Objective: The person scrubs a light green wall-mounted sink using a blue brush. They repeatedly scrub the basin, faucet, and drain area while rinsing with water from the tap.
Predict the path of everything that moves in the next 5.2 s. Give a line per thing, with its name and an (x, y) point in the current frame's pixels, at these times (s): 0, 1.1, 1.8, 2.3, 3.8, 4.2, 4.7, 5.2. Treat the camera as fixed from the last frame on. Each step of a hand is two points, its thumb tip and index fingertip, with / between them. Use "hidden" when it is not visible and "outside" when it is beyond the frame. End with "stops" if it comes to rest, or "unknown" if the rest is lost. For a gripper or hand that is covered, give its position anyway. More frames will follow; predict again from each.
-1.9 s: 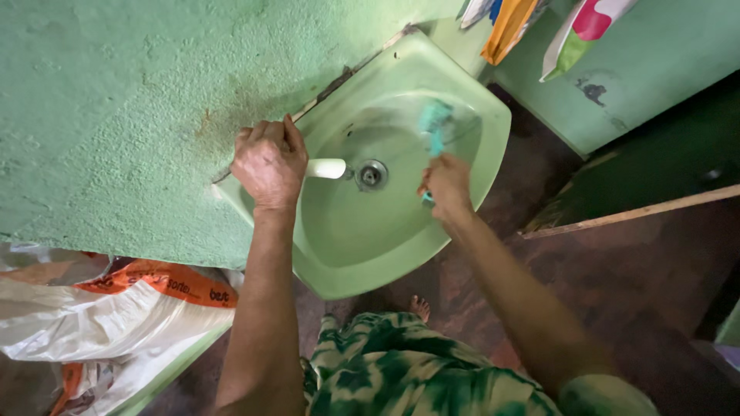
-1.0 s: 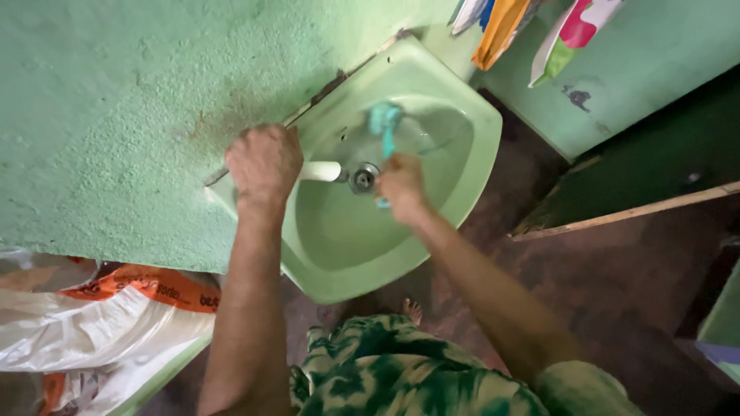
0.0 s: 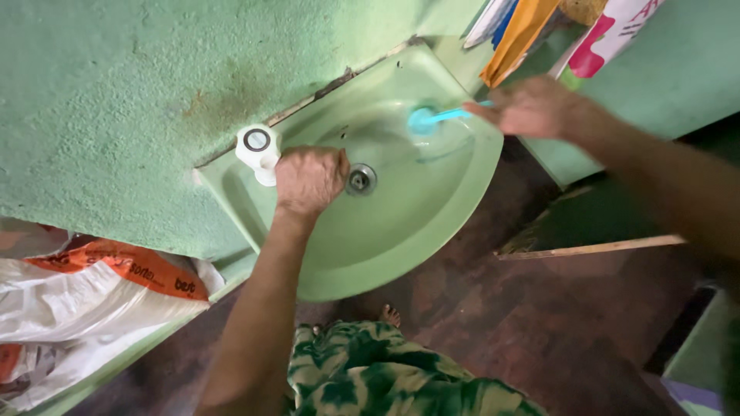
blue scrub brush: (454, 113) (455, 117) (446, 120) (455, 128) (435, 147) (470, 147) (462, 157) (419, 229)
right hand: (494, 122)/(465, 104) (499, 99)/(455, 101) (487, 104)/(441, 105) (499, 108)/(452, 111) (474, 146)/(442, 129) (514, 158)/(484, 134) (494, 172)/(476, 148) (463, 257)/(438, 221)

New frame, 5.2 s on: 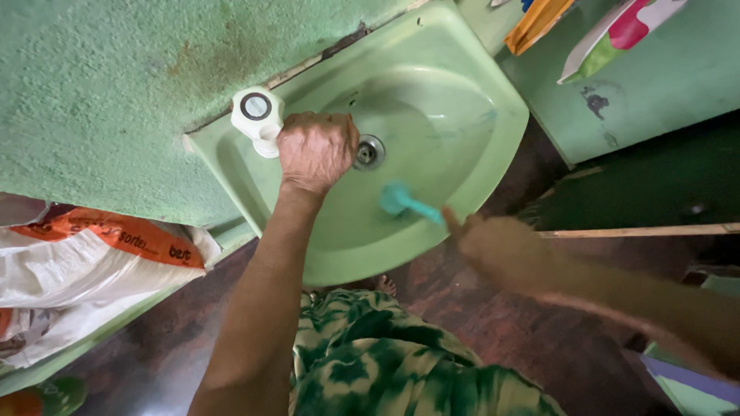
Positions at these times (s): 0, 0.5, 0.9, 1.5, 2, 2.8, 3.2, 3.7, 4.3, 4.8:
blue scrub brush: (428, 211) (432, 195) (480, 134) (512, 123) (506, 132) (513, 106) (417, 86) (481, 155) (419, 187) (405, 205)
right hand: (474, 244)/(450, 204) (467, 231)/(449, 187) (518, 162)/(500, 127) (556, 152)/(536, 117) (558, 141)/(536, 121) (579, 93)/(524, 77) (471, 67)/(422, 65) (524, 153)/(497, 141) (466, 191)/(443, 170) (437, 222)/(425, 200)

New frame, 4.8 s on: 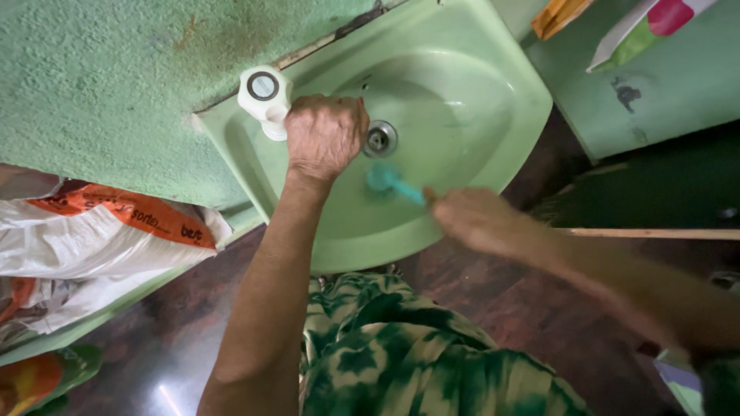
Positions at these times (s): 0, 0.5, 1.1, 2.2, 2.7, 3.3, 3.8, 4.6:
blue scrub brush: (412, 194) (372, 197) (427, 176) (433, 189) (398, 195) (377, 227) (372, 265) (386, 260)
left hand: (360, 100)/(345, 121) (360, 100)/(346, 119) (361, 100)/(345, 121) (361, 103)/(345, 124) (361, 103)/(346, 122) (373, 115)/(348, 117) (372, 112)/(347, 115) (372, 109)/(349, 113)
right hand: (443, 213)/(432, 190) (410, 222)/(390, 187) (443, 206)/(447, 192) (467, 204)/(456, 184) (436, 213)/(418, 189) (408, 246)/(389, 229) (437, 301)/(408, 258) (451, 304)/(408, 253)

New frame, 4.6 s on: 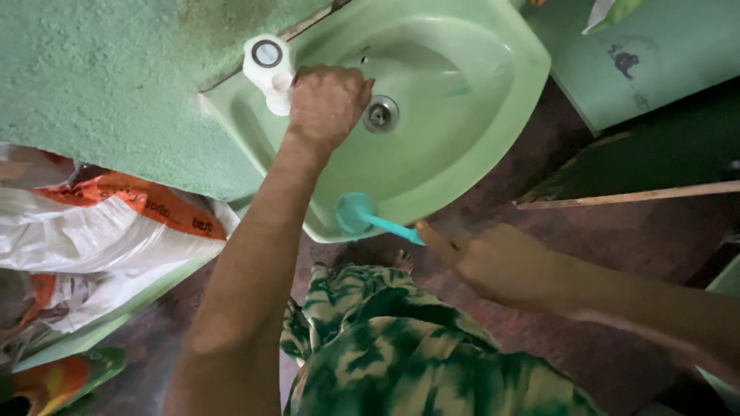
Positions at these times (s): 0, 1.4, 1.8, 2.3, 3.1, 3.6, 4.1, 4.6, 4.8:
blue scrub brush: (395, 229) (356, 121) (343, 120) (354, 88) (391, 49) (418, 41) (429, 10) (432, 10) (425, 11)
white tap knob: (267, 54) hidden (265, 53) (245, 50) stops
left hand: (372, 83)/(350, 90) (287, 26)/(296, 39) (244, 52)/(253, 38) (302, 103)/(261, 96) (304, 89)/(329, 78) (301, 89)/(339, 82) (303, 88)/(343, 82) stops
right hand: (462, 267)/(416, 219) (361, 148)/(359, 129) (349, 167)/(361, 125) (350, 152)/(360, 126) (380, 108)/(401, 71) (418, 90)/(436, 47) (440, 57)/(453, 15) (451, 59)/(457, 13) (447, 62)/(452, 15)

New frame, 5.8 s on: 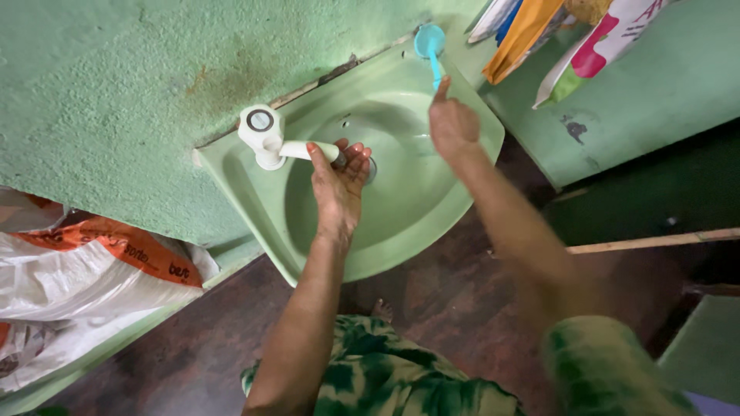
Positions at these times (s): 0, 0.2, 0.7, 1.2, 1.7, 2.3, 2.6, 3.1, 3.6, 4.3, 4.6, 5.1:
blue scrub brush: (436, 72) (450, 90) (448, 90) (451, 110) (488, 182) (458, 223) (471, 228) (363, 270) (430, 217) (432, 191) (435, 201) (416, 208)
left hand: (307, 147)/(344, 145) (307, 145)/(342, 142) (302, 145)/(338, 145) (304, 141)/(340, 144) (304, 144)/(341, 146) (308, 142)/(344, 145) (308, 140)/(345, 145) (305, 142)/(316, 141) (308, 146)/(317, 147) stops
right hand: (442, 112)/(452, 75) (445, 134)/(465, 101) (446, 133)/(464, 98) (447, 150)/(467, 116) (484, 228)/(504, 195) (472, 290)/(475, 244) (489, 281)/(493, 239) (418, 332)/(398, 282) (469, 238)/(436, 212) (460, 202)/(454, 194) (467, 213)/(457, 194) (458, 217)/(431, 198)

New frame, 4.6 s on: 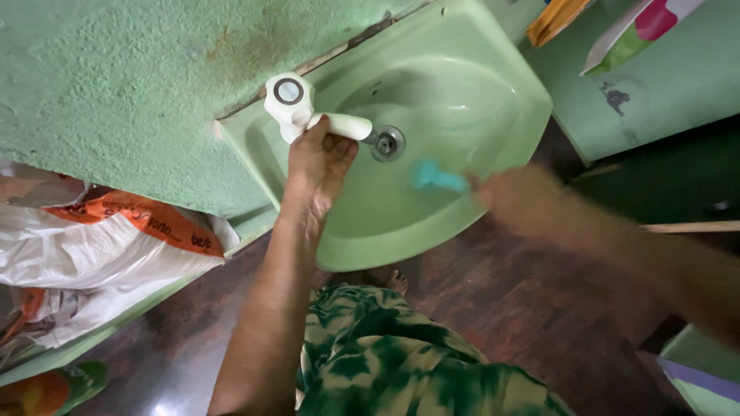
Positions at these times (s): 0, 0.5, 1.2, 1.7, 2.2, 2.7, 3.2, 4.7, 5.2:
blue scrub brush: (456, 183) (435, 188) (433, 135) (453, 142) (479, 138) (474, 164) (420, 134) (412, 149) (406, 140)
left hand: (323, 117)/(332, 120) (322, 120)/(329, 119) (331, 120)/(339, 120) (333, 121)/(338, 121) (333, 119)/(340, 116) (333, 118)/(341, 119) (340, 117)/(351, 117) (336, 119)/(358, 121) (338, 122)/(361, 127)
right hand: (491, 198)/(480, 176) (480, 202)/(451, 179) (472, 146)/(461, 130) (487, 156)/(474, 143) (502, 156)/(486, 132) (512, 172)/(487, 150) (448, 167)/(437, 131) (419, 173)/(425, 154) (426, 167)/(425, 137)

